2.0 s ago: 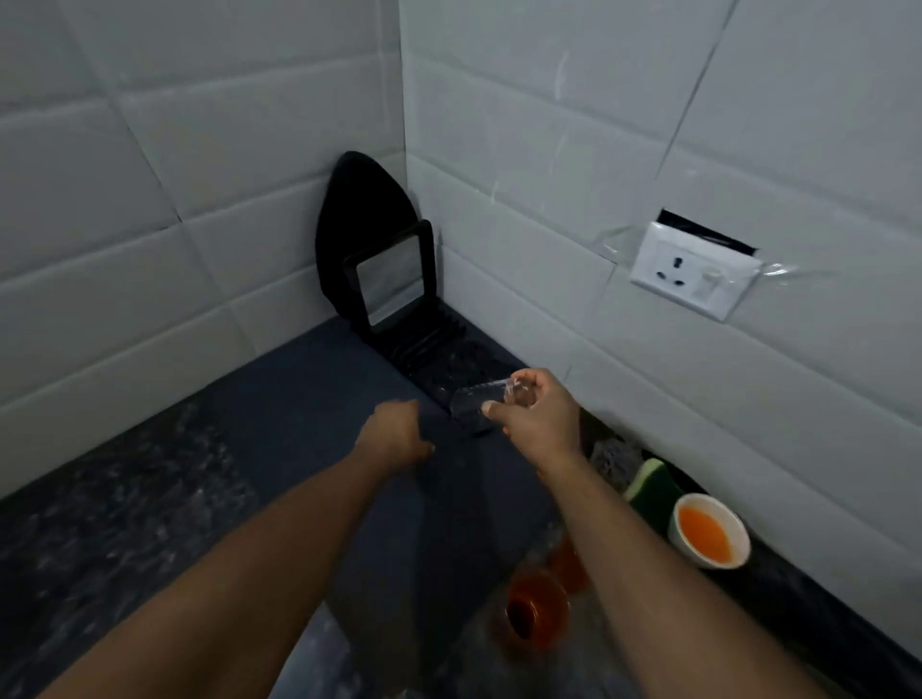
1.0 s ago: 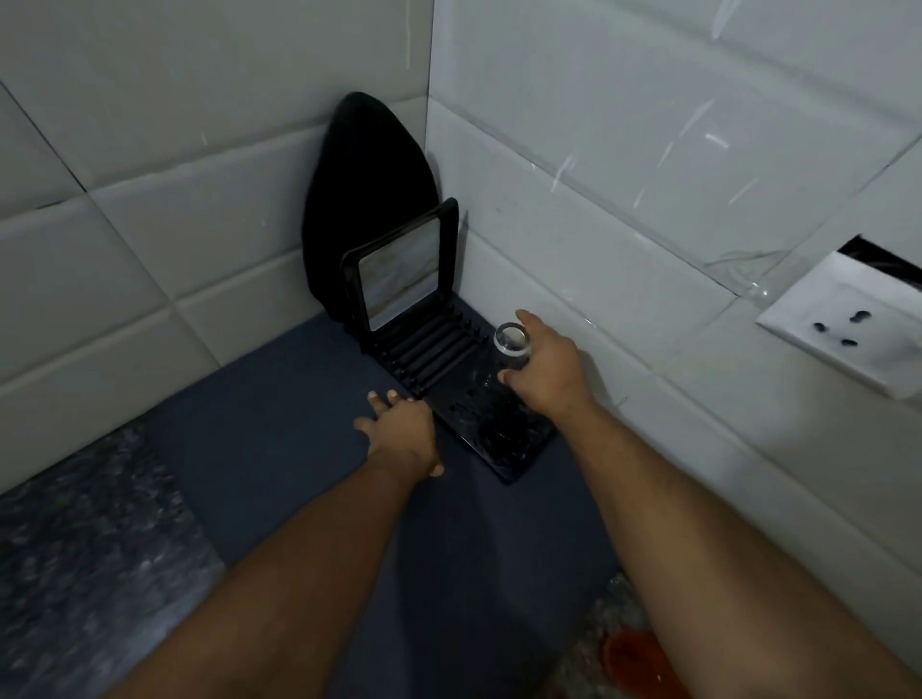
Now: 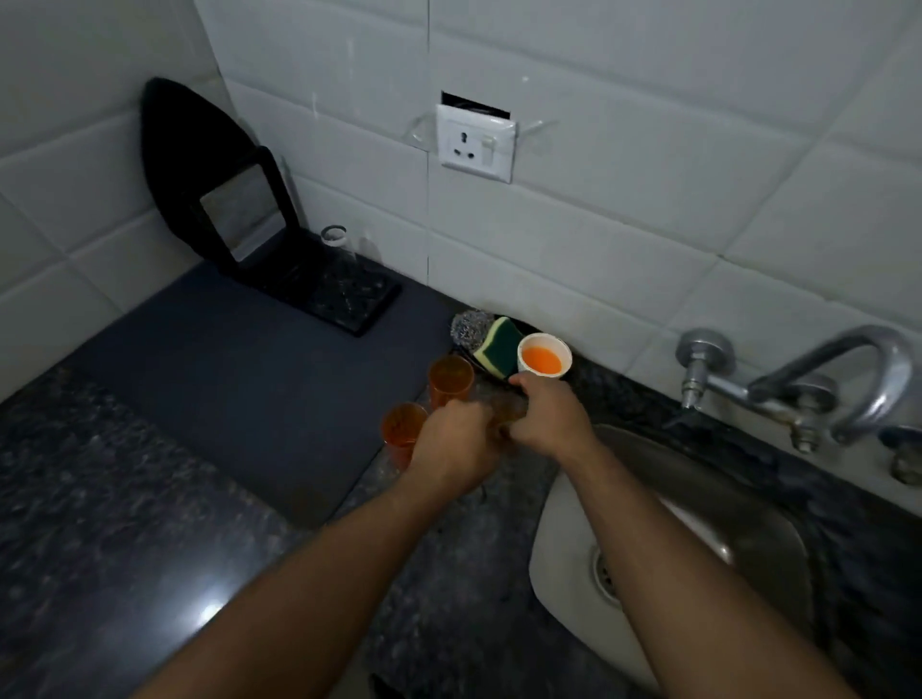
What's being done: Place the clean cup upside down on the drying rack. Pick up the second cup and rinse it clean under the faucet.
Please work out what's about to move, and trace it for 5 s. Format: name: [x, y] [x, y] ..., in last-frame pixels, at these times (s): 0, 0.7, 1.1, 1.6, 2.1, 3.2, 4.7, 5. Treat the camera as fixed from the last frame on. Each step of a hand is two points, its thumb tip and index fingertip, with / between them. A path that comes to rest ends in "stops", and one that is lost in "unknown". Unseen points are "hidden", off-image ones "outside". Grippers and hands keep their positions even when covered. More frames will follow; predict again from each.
clear glass cup: [504, 418] [604, 471] [759, 514] [757, 503] [743, 493] [707, 491] [721, 486] [718, 490]
left hand: [499, 437]/[484, 444] [538, 465]/[527, 456] [710, 419]/[685, 437] [701, 411]/[689, 432] [673, 445]/[664, 450] [712, 537]/[709, 478] [727, 531]/[727, 469] [723, 538]/[725, 479]
right hand: [506, 430]/[512, 383] [575, 485]/[608, 450] [735, 527]/[762, 487] [736, 516]/[763, 476] [715, 502]/[749, 467] [715, 519]/[715, 511] [728, 515]/[728, 512] [727, 517]/[730, 519]

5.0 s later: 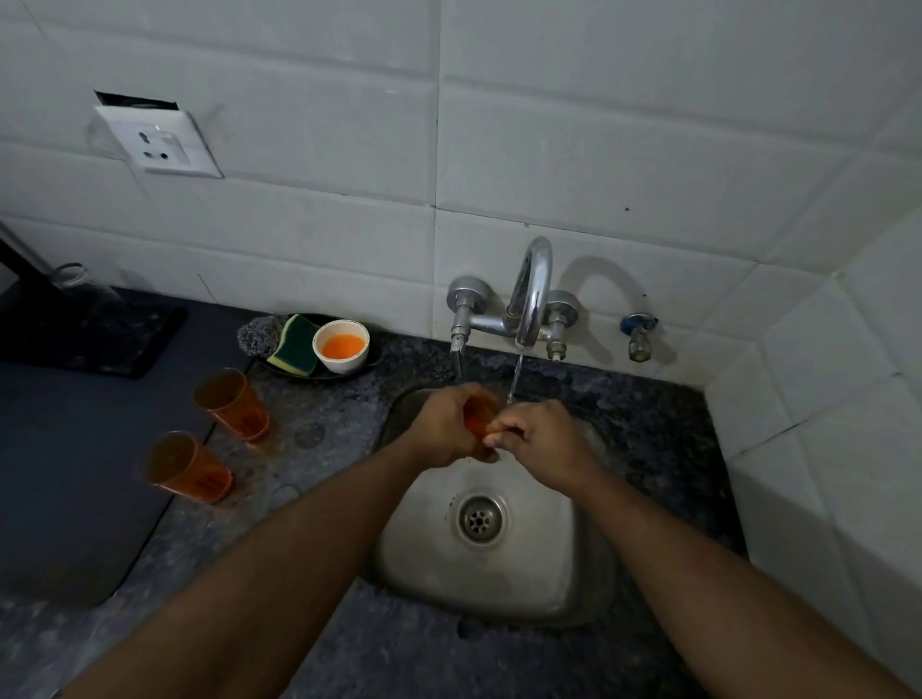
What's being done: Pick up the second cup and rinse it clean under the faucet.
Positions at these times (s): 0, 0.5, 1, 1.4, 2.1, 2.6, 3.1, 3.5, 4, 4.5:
clear glass cup: [481, 418] [481, 410] [481, 419] [476, 419] [486, 413] [484, 435] [481, 437] [482, 440] [481, 424] [484, 421]
left hand: [494, 459]/[492, 406] [501, 453]/[489, 399] [500, 456]/[490, 405] [489, 460]/[487, 415] [486, 456]/[491, 410] [473, 475]/[495, 436] [473, 475]/[495, 436] [477, 480]/[498, 442] [478, 465]/[490, 426] [495, 441]/[498, 417]
right hand: [488, 440]/[490, 440] [490, 438]/[489, 434] [494, 441]/[495, 441] [488, 445]/[487, 440] [495, 446]/[491, 444] [501, 458]/[498, 459] [503, 457]/[501, 454] [505, 456]/[502, 460] [491, 452]/[491, 458] [478, 414]/[473, 425]

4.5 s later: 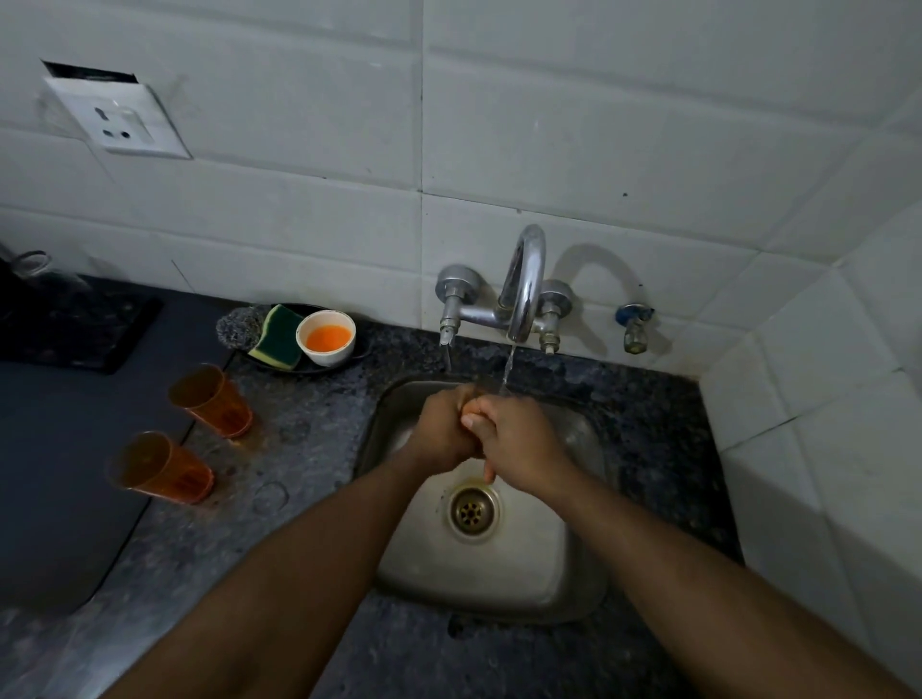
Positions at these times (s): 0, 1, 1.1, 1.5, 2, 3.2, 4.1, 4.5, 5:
clear glass cup: [474, 418] [490, 457] [488, 450] [473, 440] [489, 413] [480, 397] [482, 418] [492, 427] [496, 452]
left hand: [486, 438]/[489, 413] [483, 407]/[499, 410] [477, 398]/[492, 420] [472, 399]/[496, 418] [476, 391]/[493, 412] [501, 384]/[504, 389] [495, 380]/[492, 389] [498, 378]/[488, 391] [512, 384]/[499, 403]
right hand: [468, 412]/[463, 423] [486, 428]/[475, 423] [489, 414]/[472, 423] [471, 410]/[464, 407] [483, 406]/[490, 382] [493, 406]/[494, 392] [498, 390]/[489, 412] [510, 392]/[503, 412] [503, 400]/[485, 434]

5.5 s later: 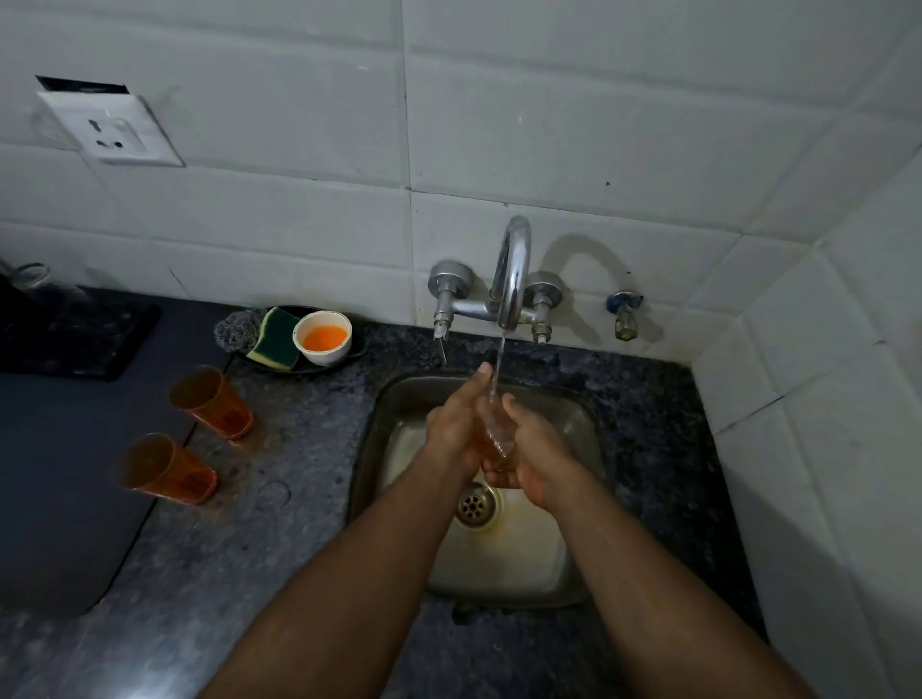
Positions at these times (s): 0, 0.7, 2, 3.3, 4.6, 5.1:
clear glass cup: [496, 431] [477, 423] [470, 391] [473, 384] [471, 398] [465, 398]
left hand: [500, 371]/[500, 398] [475, 371]/[489, 394] [444, 375]/[472, 397] [451, 351]/[479, 382] [447, 371]/[477, 407] [439, 369]/[477, 401]
right hand: [502, 392]/[473, 422] [477, 385]/[467, 419] [466, 418]/[454, 410] [459, 412]/[449, 417] [472, 429]/[473, 420] [465, 424]/[456, 417]

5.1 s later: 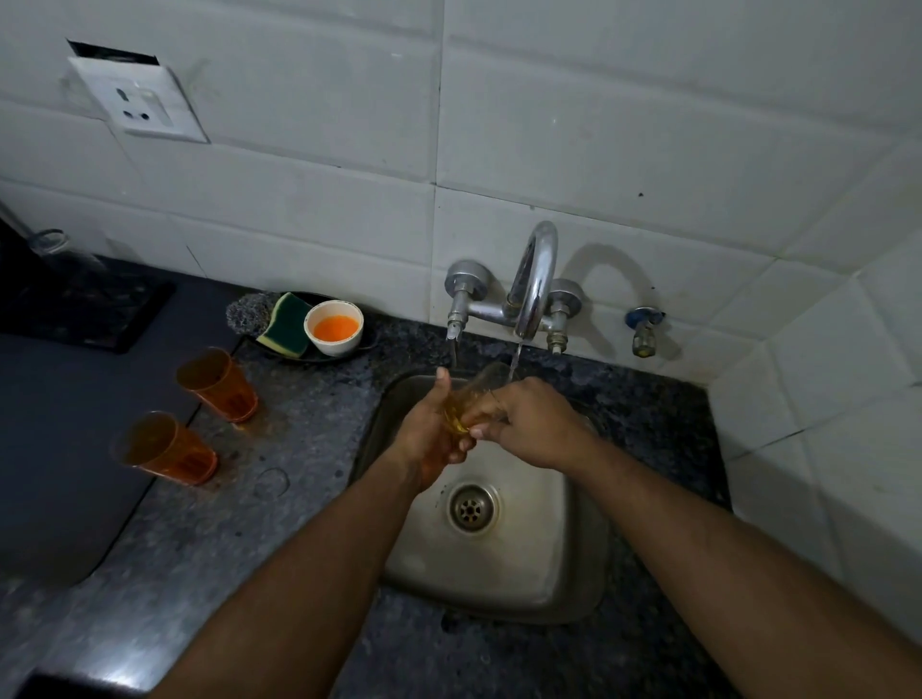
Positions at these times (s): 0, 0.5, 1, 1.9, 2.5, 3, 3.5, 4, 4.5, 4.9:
clear glass cup: [474, 404] [469, 398] [476, 398] [500, 430] [509, 453] [485, 423] [486, 430] stops
metal faucet handle: [454, 349] [454, 349] [454, 349] [454, 349] [454, 349] [454, 349] [452, 346] [452, 327] stops
left hand: [450, 371]/[486, 407] [452, 379]/[483, 394] [458, 385]/[483, 401] [479, 377]/[512, 399] [483, 406]/[511, 429] [449, 392]/[479, 417] [471, 357]/[449, 357] [446, 336]/[442, 326] stops
right hand: [472, 430]/[463, 422] [471, 422]/[460, 409] [472, 426]/[473, 411] [484, 450]/[492, 404] [495, 431]/[502, 448] [475, 420]/[493, 409] [478, 434]/[494, 408] [472, 441]/[492, 415] stops

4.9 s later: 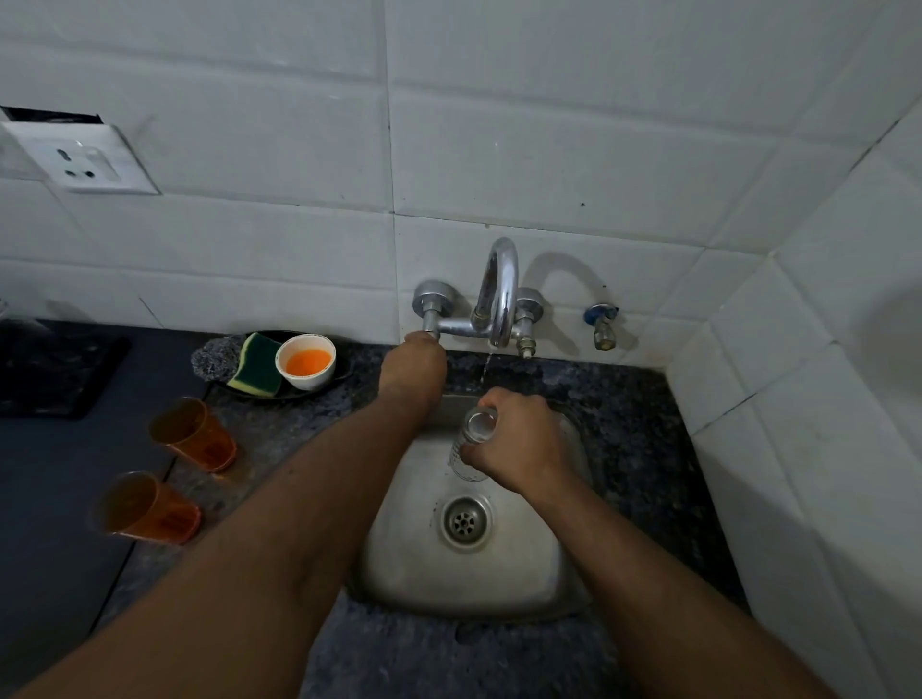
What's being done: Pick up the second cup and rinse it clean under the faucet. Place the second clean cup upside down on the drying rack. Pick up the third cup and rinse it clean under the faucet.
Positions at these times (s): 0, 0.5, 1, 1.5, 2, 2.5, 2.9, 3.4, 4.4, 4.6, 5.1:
clear glass cup: [474, 441] [466, 440] [458, 452] [346, 555] outside outside outside outside stops
orange-tinted glass cup: [150, 509] [150, 509] [150, 509] [150, 509] [150, 509] [150, 509] [150, 509] [150, 509] [183, 517] [283, 513] [465, 439]
metal faucet handle: [428, 346] [426, 344] [424, 347] [417, 375] [417, 375] [417, 375] [417, 375] [417, 375] [417, 375] [417, 375] [425, 368]
left hand: [422, 351]/[415, 346] [420, 351]/[415, 345] [420, 361]/[413, 346] [279, 569]/[289, 577] outside outside [5, 471]/outside [2, 472]/outside [122, 579]/[123, 570] [190, 544]/[198, 531] [434, 364]/[412, 382]
right hand: [463, 450]/[478, 421] [452, 451]/[468, 420] [444, 461]/[464, 438] [323, 592]/[334, 533] outside outside outside outside [136, 566]/[150, 491] [240, 550]/[258, 477] [446, 454]/[473, 392]

